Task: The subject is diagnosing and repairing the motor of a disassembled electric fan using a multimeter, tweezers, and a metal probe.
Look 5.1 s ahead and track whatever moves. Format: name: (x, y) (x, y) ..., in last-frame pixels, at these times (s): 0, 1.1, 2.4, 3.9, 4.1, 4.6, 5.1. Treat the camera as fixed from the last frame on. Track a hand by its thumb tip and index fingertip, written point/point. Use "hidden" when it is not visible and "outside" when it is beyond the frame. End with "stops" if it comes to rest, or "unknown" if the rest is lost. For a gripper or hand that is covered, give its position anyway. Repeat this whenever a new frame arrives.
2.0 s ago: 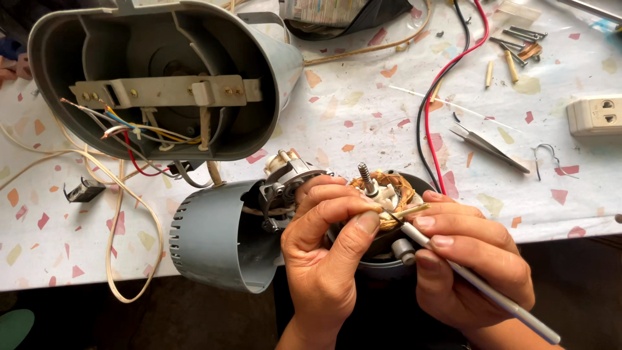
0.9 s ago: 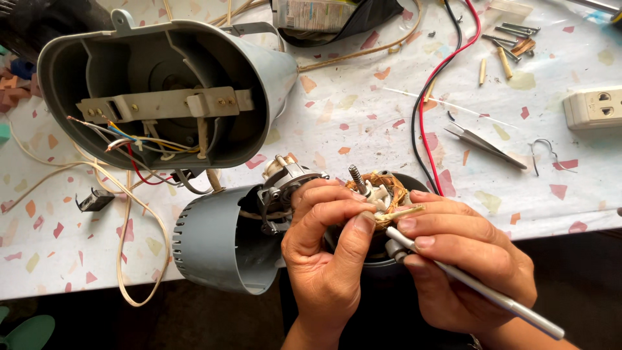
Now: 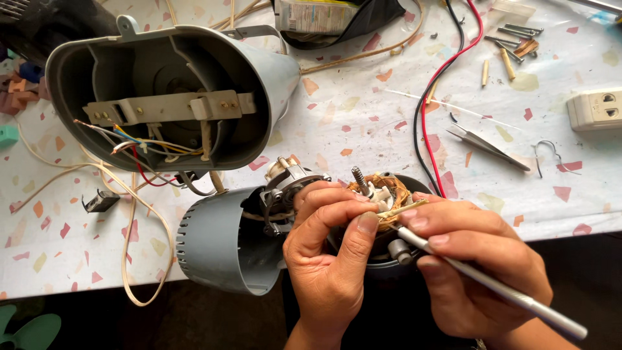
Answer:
silver craft knife: (483, 279) (485, 277) (484, 281) (469, 235) (474, 227) (459, 228) (488, 205)
fan motor with copper windings: (383, 212) (386, 215) (385, 217) (371, 224) stops
left hand: (369, 215)/(373, 212) (371, 213)/(379, 213) (371, 215)/(377, 215) (357, 218)/(361, 214) stops
right hand: (427, 260)/(435, 245) (428, 254)/(438, 236) (422, 259)/(434, 247) (408, 226)/(410, 210) (412, 221)/(416, 211) (409, 218)/(412, 206) (426, 202)/(439, 186)

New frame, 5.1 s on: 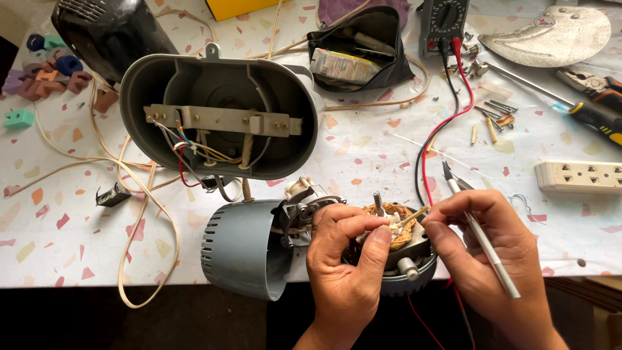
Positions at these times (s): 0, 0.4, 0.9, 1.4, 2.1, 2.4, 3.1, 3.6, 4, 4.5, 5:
silver craft knife: (481, 233) (482, 238) (469, 240) (490, 258) (508, 254) (513, 256) (502, 253) (499, 250) (499, 245) (499, 243) (497, 238)
fan motor with copper windings: (393, 234) (395, 235) (394, 236) (397, 237) (412, 239) (411, 236) (413, 236) (419, 232) (421, 229) (422, 227) (427, 228)
left hand: (383, 229)/(386, 226) (384, 229)/(387, 226) (385, 229)/(389, 226) (385, 241)/(386, 226) (446, 244)/(448, 233) (450, 240)/(446, 230) (435, 242)/(438, 239) (433, 244)/(436, 241) (433, 244)/(436, 243) (433, 245)/(437, 239) (418, 247)/(429, 225)
right hand: (431, 228)/(442, 214) (439, 233)/(453, 220) (414, 241)/(435, 216) (439, 249)/(454, 239) (454, 242)/(476, 232) (458, 246)/(480, 235) (456, 240)/(468, 228) (450, 240)/(462, 237) (452, 239)/(466, 235) (451, 238)/(464, 234) (451, 231)/(462, 227)

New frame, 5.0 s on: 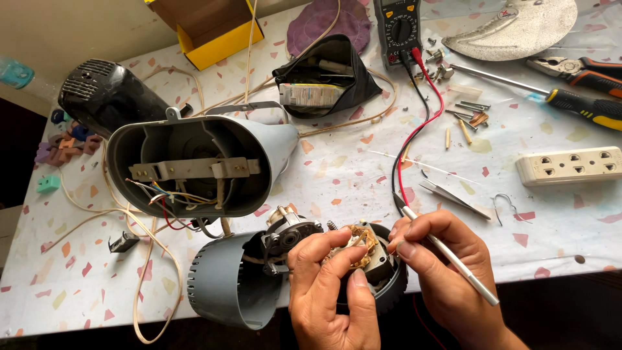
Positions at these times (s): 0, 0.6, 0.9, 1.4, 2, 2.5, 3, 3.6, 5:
silver craft knife: (445, 251) (445, 250) (449, 249) (453, 249) (440, 262) (449, 257) (433, 270) (457, 268) (436, 319)
fan motor with copper windings: (364, 252) (365, 254) (371, 254) (371, 255) (362, 258) (358, 260) (352, 262) stops
left hand: (357, 272)/(367, 249) (372, 270)/(371, 259) (378, 267)/(376, 258) (379, 263)/(382, 262) (375, 265)/(379, 261) (370, 267)/(375, 266) (373, 270)/(365, 258) (367, 272)/(365, 270) (358, 278)/(360, 272)
right hand: (403, 248)/(412, 243) (404, 245)/(414, 238) (405, 243)/(418, 239) (408, 244)/(419, 239) (395, 262)/(402, 244) (400, 256)/(407, 240) (383, 267)/(390, 256) (469, 266)/(426, 237) (395, 306)/(392, 281)

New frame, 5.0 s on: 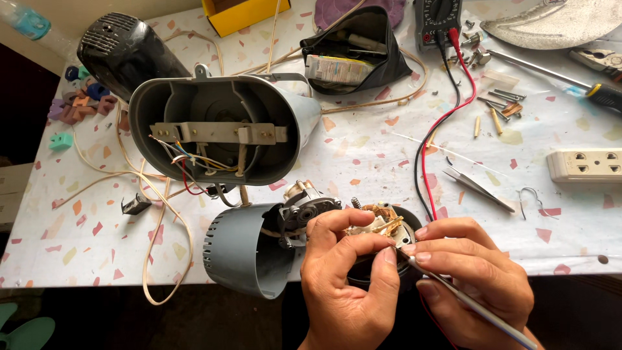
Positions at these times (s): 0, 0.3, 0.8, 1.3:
silver craft knife: (466, 299) (489, 288) (485, 274) (493, 255)
right hand: (423, 284)/(422, 259) (454, 281)/(435, 252) (456, 256)/(453, 237) (528, 329)/(479, 222)

